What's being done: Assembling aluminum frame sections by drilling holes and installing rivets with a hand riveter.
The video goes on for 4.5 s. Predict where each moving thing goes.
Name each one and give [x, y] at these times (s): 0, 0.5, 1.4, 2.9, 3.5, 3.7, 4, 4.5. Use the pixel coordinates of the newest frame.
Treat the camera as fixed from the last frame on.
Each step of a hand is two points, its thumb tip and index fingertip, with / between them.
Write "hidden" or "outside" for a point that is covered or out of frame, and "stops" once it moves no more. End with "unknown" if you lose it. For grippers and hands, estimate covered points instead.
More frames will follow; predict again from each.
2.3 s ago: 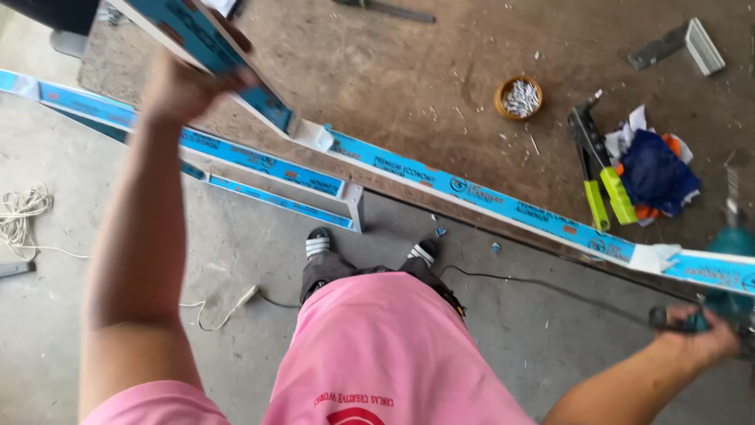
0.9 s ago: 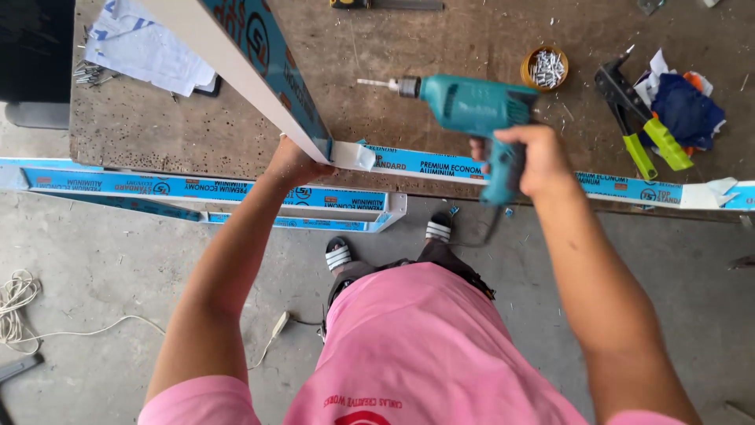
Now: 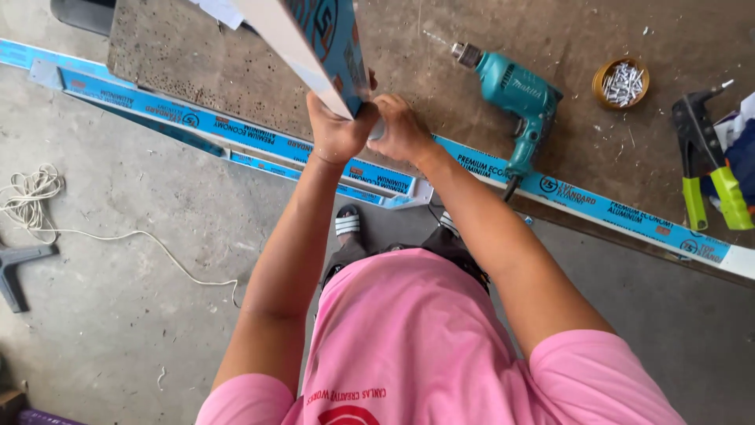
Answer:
white aluminum frame with blue film: [454, 155] [416, 139] [470, 160] [380, 136] [413, 146] [412, 148] [414, 150] [427, 155]
teal corded drill: [519, 97] [519, 97] [519, 97] [403, 128] [402, 125] [402, 123] [397, 127] [388, 129]
left hand: [368, 105]/[373, 90] [372, 139]/[370, 113] [366, 136]/[360, 110] [371, 145]/[376, 108] stops
right hand: [373, 141]/[371, 116] [430, 121]/[455, 87] [369, 117]/[375, 126] [433, 160]/[420, 87] [431, 156]/[418, 85] [432, 155]/[419, 82] [434, 156]/[408, 91] [437, 146]/[401, 92]

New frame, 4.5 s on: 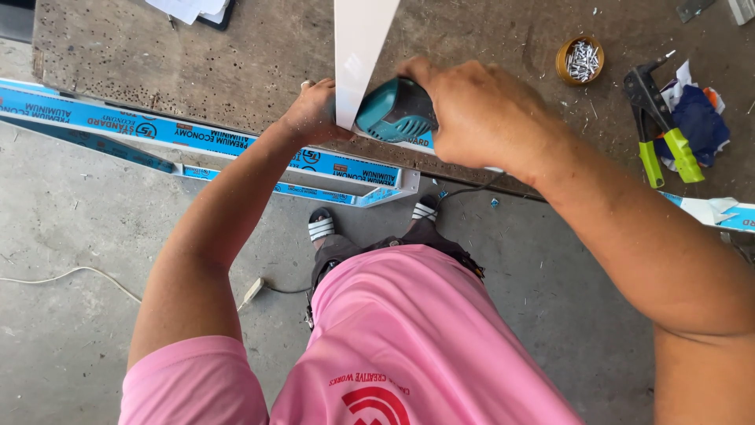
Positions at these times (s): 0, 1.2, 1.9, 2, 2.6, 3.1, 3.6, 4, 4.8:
white aluminum frame with blue film: [410, 143] [429, 145] [420, 134] stops
teal corded drill: [396, 112] [407, 118] [403, 90] [403, 86] [409, 104] [411, 111] stops
left hand: [350, 137]/[354, 101] [355, 142]/[358, 107] [397, 138]/[342, 98] [392, 133]/[345, 106] [380, 126]/[345, 112] [380, 125]/[344, 110] [380, 122]/[344, 109] stops
right hand: [451, 124]/[404, 73] [459, 132]/[408, 83] [456, 98]/[410, 63] [460, 97]/[411, 61] [473, 104]/[412, 69] [474, 114]/[409, 75] [471, 120]/[409, 77] [470, 119]/[409, 78] [462, 125]/[405, 84]

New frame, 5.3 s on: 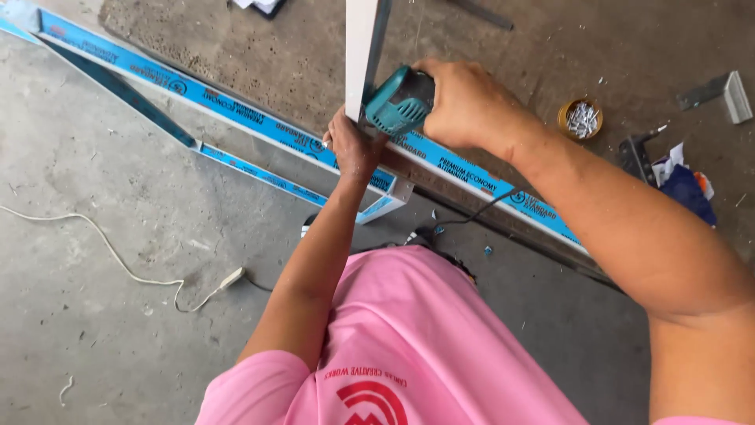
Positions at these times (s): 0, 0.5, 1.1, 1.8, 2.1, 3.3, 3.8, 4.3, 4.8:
white aluminum frame with blue film: [413, 146] [408, 146] [408, 139] [416, 141] [412, 139] [398, 142] [397, 138] [395, 147] [392, 144]
teal corded drill: [398, 103] [392, 112] [539, 77] [503, 107] stops
black hand riveter with lime handles: [636, 161] [636, 161] [636, 161] [648, 184] [644, 163] [381, 179] [393, 179] [389, 183] [385, 182]
left hand: [384, 129]/[350, 104] [379, 132]/[348, 104] [384, 122]/[347, 96] [373, 82]/[368, 82] [381, 83]/[368, 90] [381, 92]/[369, 77] [378, 96]/[369, 76] stops
right hand: [439, 114]/[407, 78] [432, 123]/[400, 87] [535, 100]/[537, 86] [597, 180]/[662, 177] [616, 169]/[637, 147] [365, 175]/[378, 189] [371, 179]/[391, 187] [374, 187]/[394, 186] [365, 184]/[386, 186]

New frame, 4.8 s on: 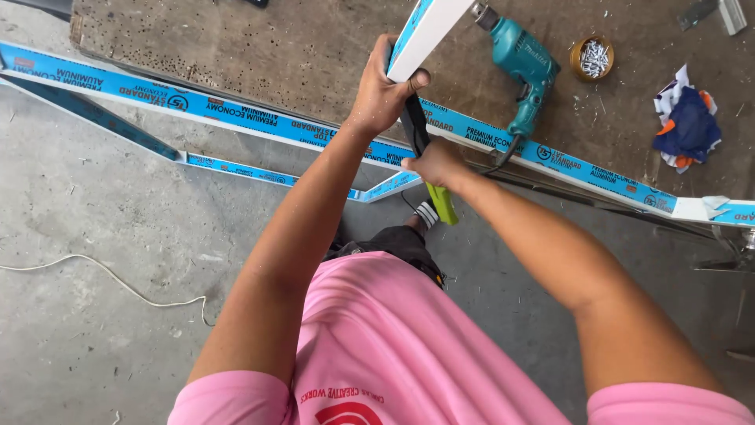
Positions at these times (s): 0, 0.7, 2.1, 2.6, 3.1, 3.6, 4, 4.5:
white aluminum frame with blue film: [446, 122] [446, 116] [484, 98] [505, 90] [504, 93] [498, 92] stops
black hand riveter with lime handles: [427, 159] [429, 153] [681, 181] [627, 104] [642, 109] stops
small blind rivet: hidden hidden hidden hidden hidden [617, 40] [582, 80] [579, 80]
left hand: [429, 77]/[410, 53] [430, 74]/[411, 50] [422, 15]/outside outside outside outside stops
right hand: [404, 166]/[424, 164] [403, 158]/[422, 165] [668, 168]/[633, 166] [572, 115]/[584, 99] [600, 70]/[595, 60] [616, 40]/[614, 38] [585, 79]/[580, 77] [586, 78]/[582, 74]

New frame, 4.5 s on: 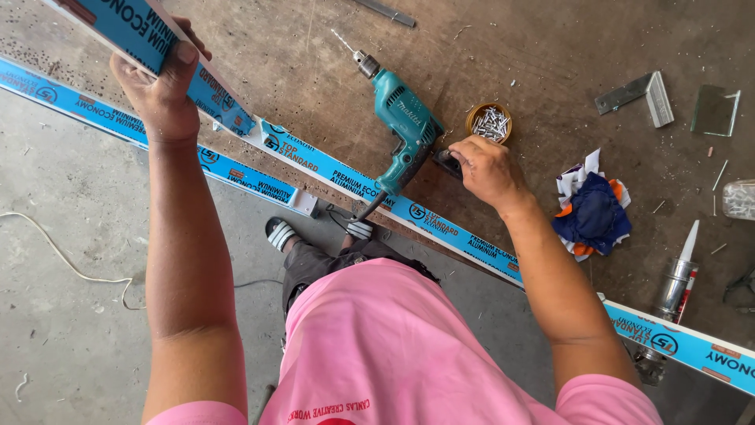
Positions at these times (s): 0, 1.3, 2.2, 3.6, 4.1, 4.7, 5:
white aluminum frame with blue film: [301, 153] [279, 159] [195, 153] [229, 158] [280, 188] [284, 159] [237, 174]
crumpled blue film scrap: hidden hidden [252, 132] [330, 143] stops
left hand: [191, 48]/[184, 33] [185, 33]/[178, 22] [189, 63]/[170, 62] [189, 65]/[172, 68] [196, 67]/[174, 70] [235, 103]/[226, 86] [167, 82]/[171, 48]
right hand: [455, 152]/[450, 147] [372, 190]/[373, 156] [263, 122]/[275, 124] [233, 224]/[250, 199] [253, 156]/[252, 136] [404, 150]/[460, 146] [402, 135]/[403, 145]

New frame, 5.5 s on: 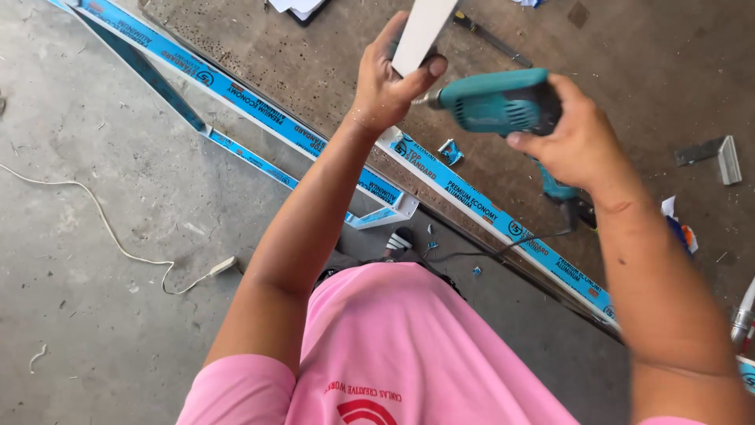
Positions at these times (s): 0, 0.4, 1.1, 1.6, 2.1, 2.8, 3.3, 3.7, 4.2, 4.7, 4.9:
white aluminum frame with blue film: [422, 163] [408, 163] [415, 155] [426, 153] [428, 148] [424, 149] stops
teal corded drill: [501, 106] [422, 118] [438, 102] [453, 95] [456, 91] [447, 93] [445, 94] [445, 94] [444, 96] stops
left hand: [443, 62]/[431, 32] [445, 63]/[437, 30] [446, 62]/[429, 47] [442, 59]/[417, 62] [444, 59]/[432, 65] [443, 58]/[426, 53] [444, 58]/[431, 50] [443, 58]/[432, 40] [444, 58]/[430, 46] stops
right hand: [509, 137]/[531, 83] [458, 142]/[460, 86] [460, 135]/[460, 78] [475, 120]/[454, 71] [474, 119]/[451, 69] [472, 120]/[454, 72] [468, 121]/[458, 76] [471, 121]/[454, 72] [470, 122]/[453, 74] [471, 124]/[455, 76] [467, 130]/[452, 77]

